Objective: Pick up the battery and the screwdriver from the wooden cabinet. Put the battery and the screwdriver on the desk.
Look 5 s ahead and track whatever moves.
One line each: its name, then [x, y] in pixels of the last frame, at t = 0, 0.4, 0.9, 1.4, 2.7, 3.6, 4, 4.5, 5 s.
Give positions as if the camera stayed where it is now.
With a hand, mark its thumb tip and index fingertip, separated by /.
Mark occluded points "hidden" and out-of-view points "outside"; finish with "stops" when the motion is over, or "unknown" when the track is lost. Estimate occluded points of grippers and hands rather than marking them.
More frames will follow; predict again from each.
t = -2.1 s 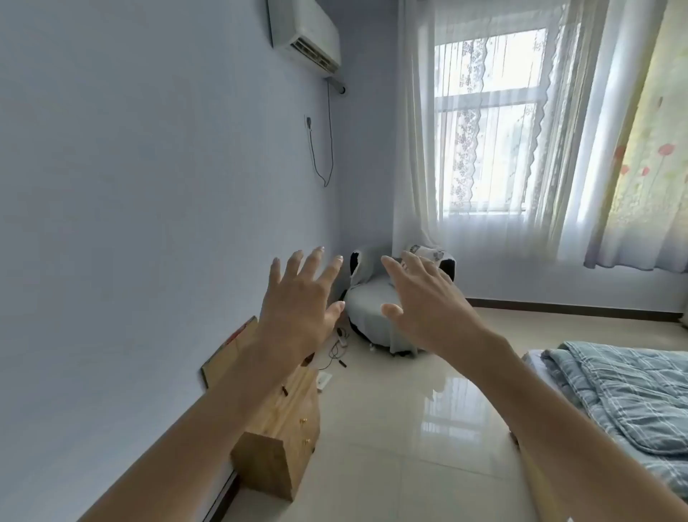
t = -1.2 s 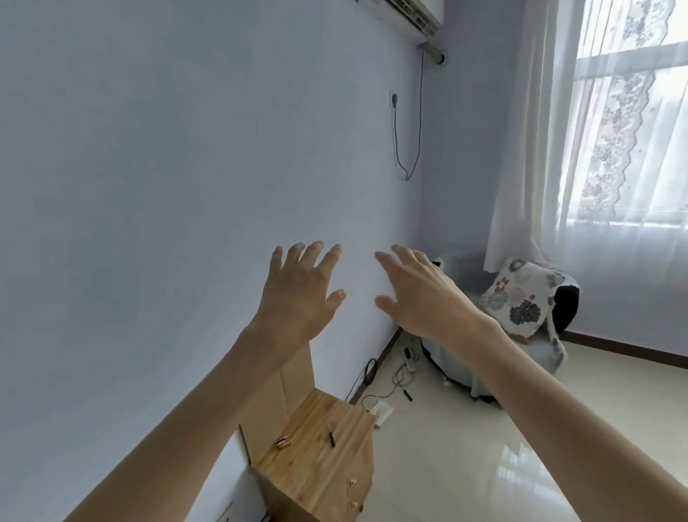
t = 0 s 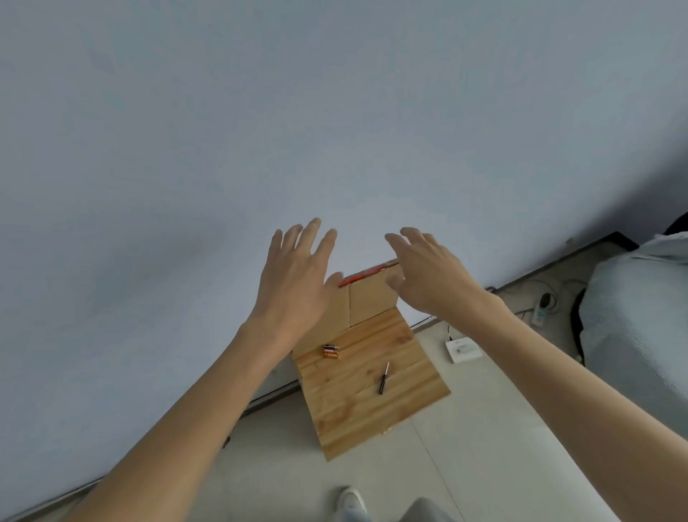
bunch of batteries: [331, 351] [331, 351] [331, 351] [331, 351] [336, 347] [440, 313] [686, 348] outside hidden
small black screwdriver: [384, 379] [384, 379] [384, 379] [384, 379] [381, 368] [483, 344] outside outside hidden
left hand: [339, 269]/[331, 226] [336, 330]/[332, 303] [339, 360]/[334, 337] [345, 356]/[328, 342] [344, 350]/[337, 341] [443, 320]/[444, 298] outside outside unknown
right hand: [391, 270]/[395, 243] [381, 323]/[377, 308] [384, 363]/[383, 353] [374, 375]/[387, 369] [381, 367]/[381, 355] [488, 333]/[484, 313] outside outside unknown

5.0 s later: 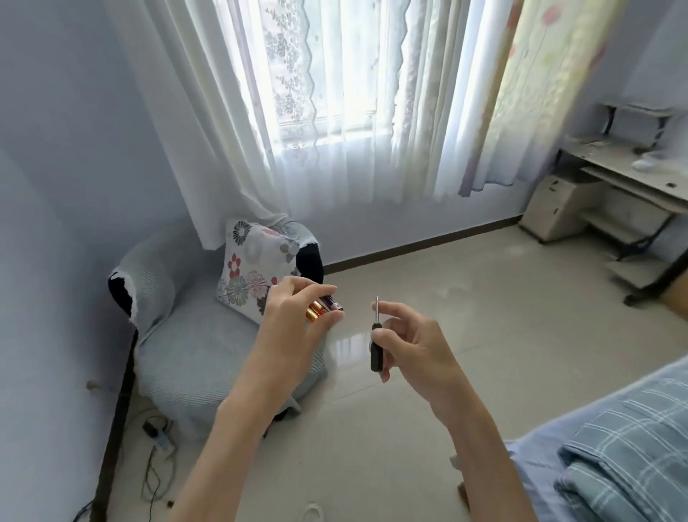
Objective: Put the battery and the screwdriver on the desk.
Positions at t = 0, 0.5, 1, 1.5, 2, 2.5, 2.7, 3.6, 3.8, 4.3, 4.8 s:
bunch of batteries: [323, 307] [349, 202] [420, 179] [530, 144] [582, 124] [614, 101] [635, 103] [686, 95] outside outside outside
small black screwdriver: [376, 339] [391, 238] [449, 213] [549, 185] [603, 156] [634, 131] [657, 130] outside outside outside outside
left hand: [338, 314]/[334, 288] [357, 206]/[362, 192] [429, 182]/[435, 173] [537, 146]/[543, 140] [589, 125]/[596, 119] [622, 100]/[628, 96] [643, 103]/[649, 98] outside outside outside outside
right hand: [378, 335]/[373, 307] [393, 234]/[393, 217] [452, 211]/[451, 196] [552, 180]/[556, 170] [605, 151]/[611, 146] [636, 126]/[643, 120] [659, 126]/[665, 120] outside outside outside outside

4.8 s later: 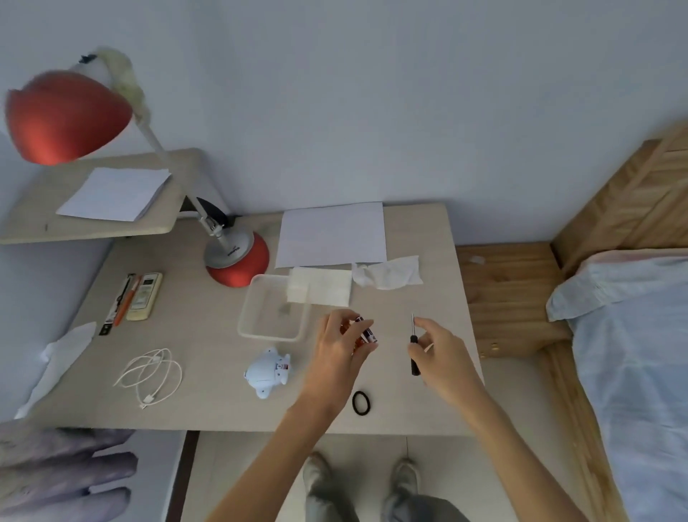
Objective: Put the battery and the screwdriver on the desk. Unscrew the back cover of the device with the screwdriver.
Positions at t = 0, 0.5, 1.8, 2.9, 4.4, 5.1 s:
small black screwdriver: [414, 347] [414, 344] [415, 349] [294, 356] [312, 372] [312, 371]
pale blue bear-shaped device: [268, 372] [268, 372] [268, 372] [271, 369] [280, 374] [283, 374]
pale blue battery cover: [264, 372] [264, 372] [264, 372] [268, 369] [281, 373] [284, 373]
left hand: [371, 342]/[369, 323] [370, 348]/[369, 333] [351, 362]/[349, 335] [273, 393]/[270, 354] [285, 393]/[285, 353] [285, 392]/[288, 352]
right hand: [412, 343]/[407, 320] [414, 349]/[405, 341] [412, 352]/[411, 332] [293, 357]/[289, 356] [310, 372]/[313, 368] [313, 374]/[312, 368]

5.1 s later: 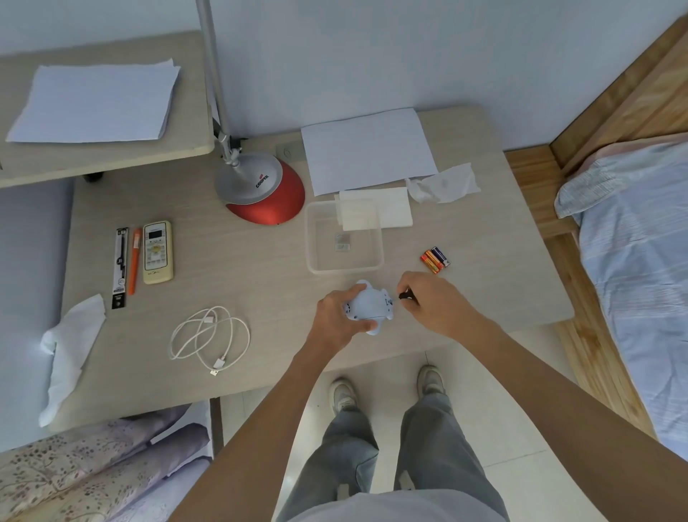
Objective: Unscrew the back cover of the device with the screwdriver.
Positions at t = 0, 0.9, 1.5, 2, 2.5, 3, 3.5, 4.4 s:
small black screwdriver: [404, 295] [405, 293] [405, 299] [405, 299] [406, 301] [453, 266] [497, 262] [496, 270]
right hand: [407, 297]/[403, 293] [395, 297]/[404, 295] [399, 303]/[400, 293] [403, 304]/[401, 288] [405, 306]/[402, 298] [432, 260]/[438, 267] [488, 262]/[497, 264] [385, 331]/[378, 288]

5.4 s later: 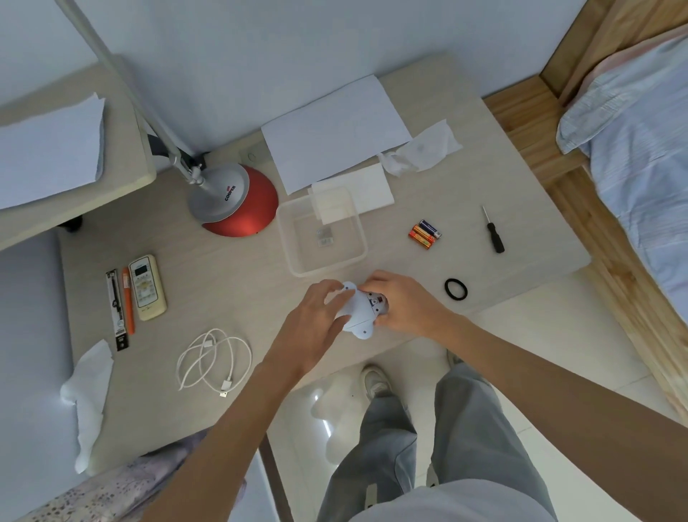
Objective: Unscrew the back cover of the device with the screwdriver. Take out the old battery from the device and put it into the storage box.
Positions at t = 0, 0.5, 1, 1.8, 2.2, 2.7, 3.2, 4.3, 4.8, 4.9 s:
pale blue battery cover: [356, 310] [358, 312] [356, 313] [343, 308] [297, 324] [291, 326] stops
left hand: [343, 315]/[351, 287] [355, 331]/[369, 296] [353, 335]/[370, 296] [350, 330]/[351, 297] [303, 343]/[304, 311] [328, 334]/[323, 297] [350, 335]/[354, 293] [359, 334]/[357, 289] [361, 333]/[348, 289] [364, 332]/[349, 290]

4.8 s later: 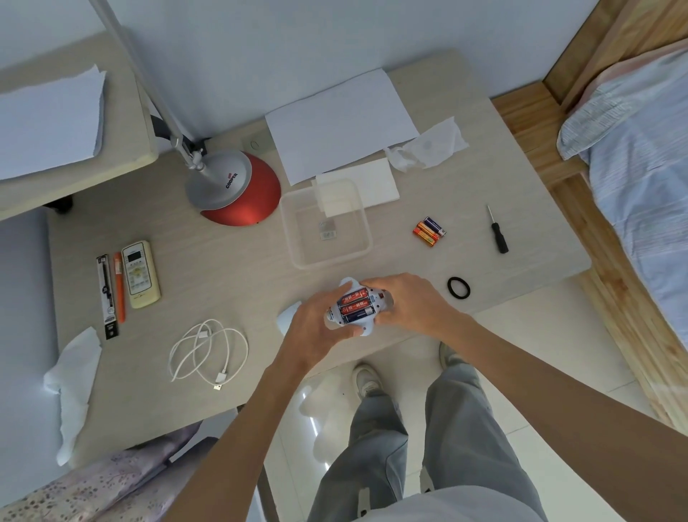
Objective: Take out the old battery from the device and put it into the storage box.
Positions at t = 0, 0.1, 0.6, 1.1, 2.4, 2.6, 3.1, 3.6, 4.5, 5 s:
red battery: [355, 297] [356, 297] [353, 295] [354, 291] [307, 254] stops
left hand: [362, 329]/[350, 284] [365, 327]/[351, 285] [372, 318]/[354, 283] [370, 323]/[356, 285] stops
right hand: [371, 314]/[359, 283] [372, 316]/[362, 286] [368, 295]/[369, 285] [383, 294]/[375, 281] [382, 317]/[365, 283] [376, 311]/[363, 291] [370, 321]/[370, 293] [384, 320]/[353, 302] [370, 316]/[358, 290] [359, 303]/[360, 295]

